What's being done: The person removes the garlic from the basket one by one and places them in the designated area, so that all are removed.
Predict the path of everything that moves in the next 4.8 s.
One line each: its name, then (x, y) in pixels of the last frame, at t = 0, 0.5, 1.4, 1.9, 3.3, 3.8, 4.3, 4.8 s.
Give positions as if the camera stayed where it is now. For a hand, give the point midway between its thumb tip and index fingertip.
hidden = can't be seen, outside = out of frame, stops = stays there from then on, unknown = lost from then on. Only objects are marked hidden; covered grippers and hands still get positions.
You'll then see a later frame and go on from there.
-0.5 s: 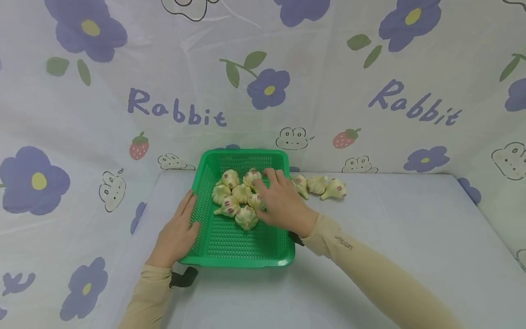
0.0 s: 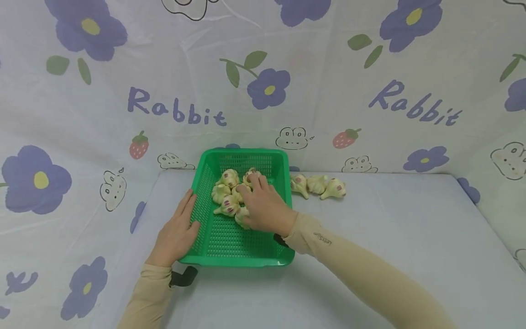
garlic bulb: (242, 218) hidden hidden hidden (247, 202) (264, 195) (286, 191) (305, 191)
right hand: (248, 199) (245, 210) (244, 219) (245, 221) (251, 202) (266, 196) (285, 192) (303, 191)

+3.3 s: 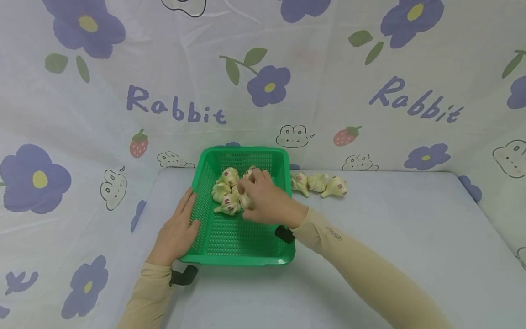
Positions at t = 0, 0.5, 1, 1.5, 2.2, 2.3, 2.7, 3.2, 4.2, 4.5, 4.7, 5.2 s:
garlic bulb: (247, 200) (265, 193) (286, 189) (306, 189) (307, 197) (306, 198) (302, 203) stops
right hand: (251, 200) (266, 194) (285, 190) (303, 189) (304, 198) (304, 199) (301, 203) (296, 203) (296, 195) (298, 198) (300, 197) (305, 190)

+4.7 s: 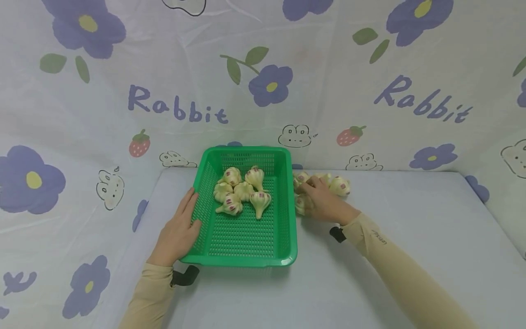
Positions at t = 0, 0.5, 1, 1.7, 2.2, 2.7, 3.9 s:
right hand: (303, 197) (307, 190) (301, 185) (278, 189) (260, 187) (255, 184) (253, 195)

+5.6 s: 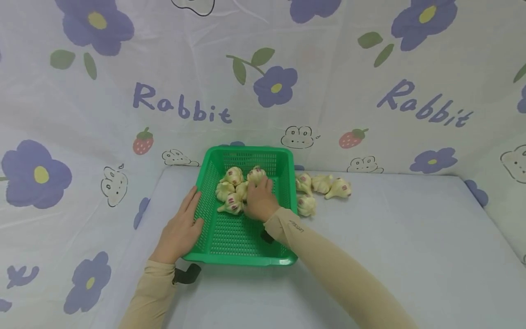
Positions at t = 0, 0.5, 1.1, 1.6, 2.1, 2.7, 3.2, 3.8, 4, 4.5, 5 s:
garlic bulb: hidden hidden hidden (248, 196) (263, 195) (287, 193) (310, 191) (323, 194) (323, 196) (321, 200) (321, 202)
right hand: (253, 195) (250, 190) (252, 194) (255, 194) (267, 194) (287, 192) (307, 190) (319, 193) (319, 195) (318, 198) (316, 199)

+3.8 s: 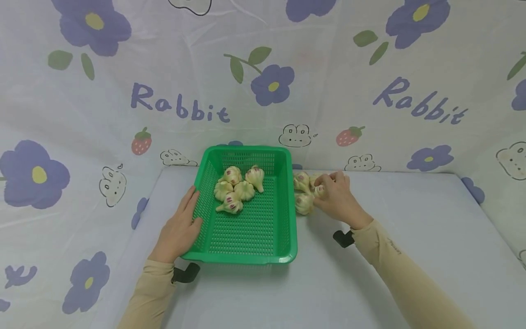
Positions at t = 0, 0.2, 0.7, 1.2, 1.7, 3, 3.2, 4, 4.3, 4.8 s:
right hand: (317, 192) (317, 193) (316, 197) (314, 197) (315, 196) (305, 184) (298, 183) (273, 186) (265, 189) (254, 191)

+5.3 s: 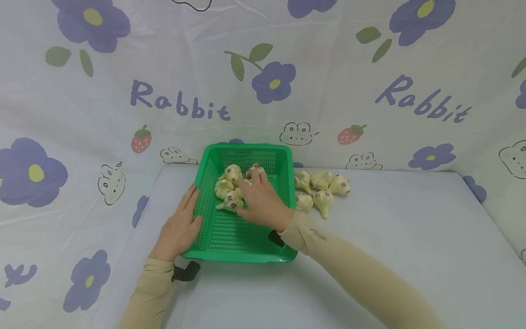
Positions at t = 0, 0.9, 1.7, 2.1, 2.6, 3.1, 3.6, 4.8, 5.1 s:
garlic bulb: (231, 201) (228, 205) (229, 209) (230, 212) (231, 215) (230, 212) (229, 204) (243, 192) (251, 191)
right hand: (244, 193) (234, 199) (235, 206) (237, 209) (239, 210) (239, 210) (236, 202) (250, 191) (257, 190)

